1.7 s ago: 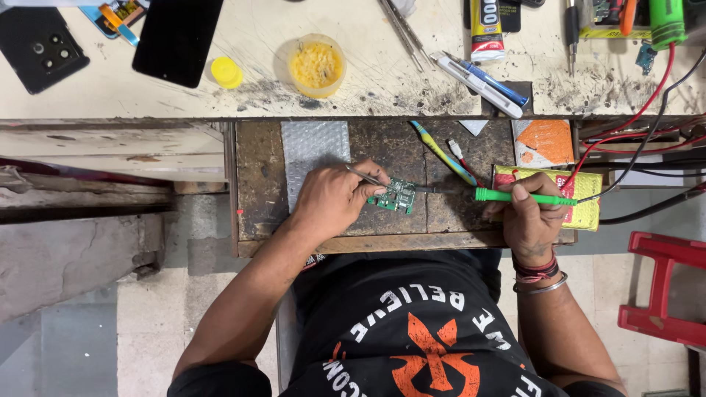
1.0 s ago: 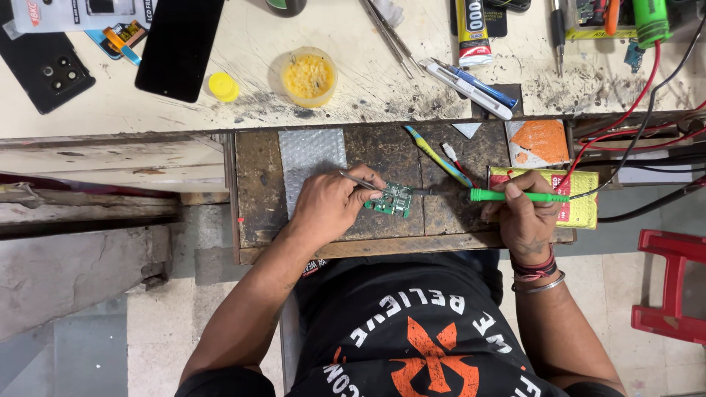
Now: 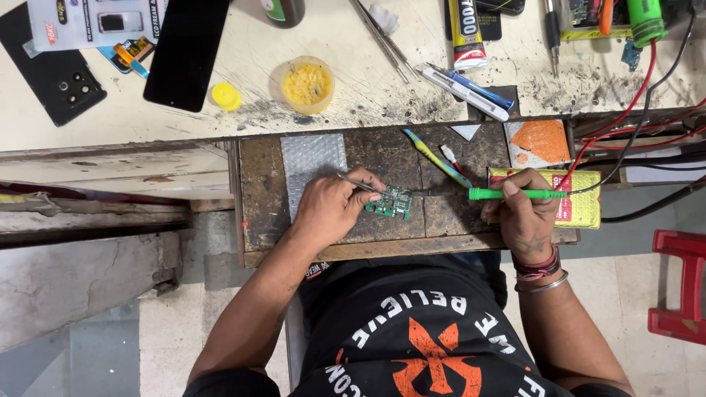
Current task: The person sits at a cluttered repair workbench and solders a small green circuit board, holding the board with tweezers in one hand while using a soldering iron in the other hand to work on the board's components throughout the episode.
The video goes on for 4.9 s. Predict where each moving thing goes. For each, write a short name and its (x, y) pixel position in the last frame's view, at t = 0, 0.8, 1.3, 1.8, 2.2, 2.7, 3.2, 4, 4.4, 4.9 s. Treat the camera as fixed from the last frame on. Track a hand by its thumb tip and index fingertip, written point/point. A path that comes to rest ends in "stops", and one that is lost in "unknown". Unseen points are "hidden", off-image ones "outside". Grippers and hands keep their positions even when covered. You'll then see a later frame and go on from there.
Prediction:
left hand: (378, 195)/(377, 186) (378, 195)/(376, 187) (382, 194)/(378, 186) (381, 195)/(378, 187) (381, 194)/(378, 186) (380, 197)/(380, 189) (381, 201)/(380, 192) (381, 203)/(379, 196) stops

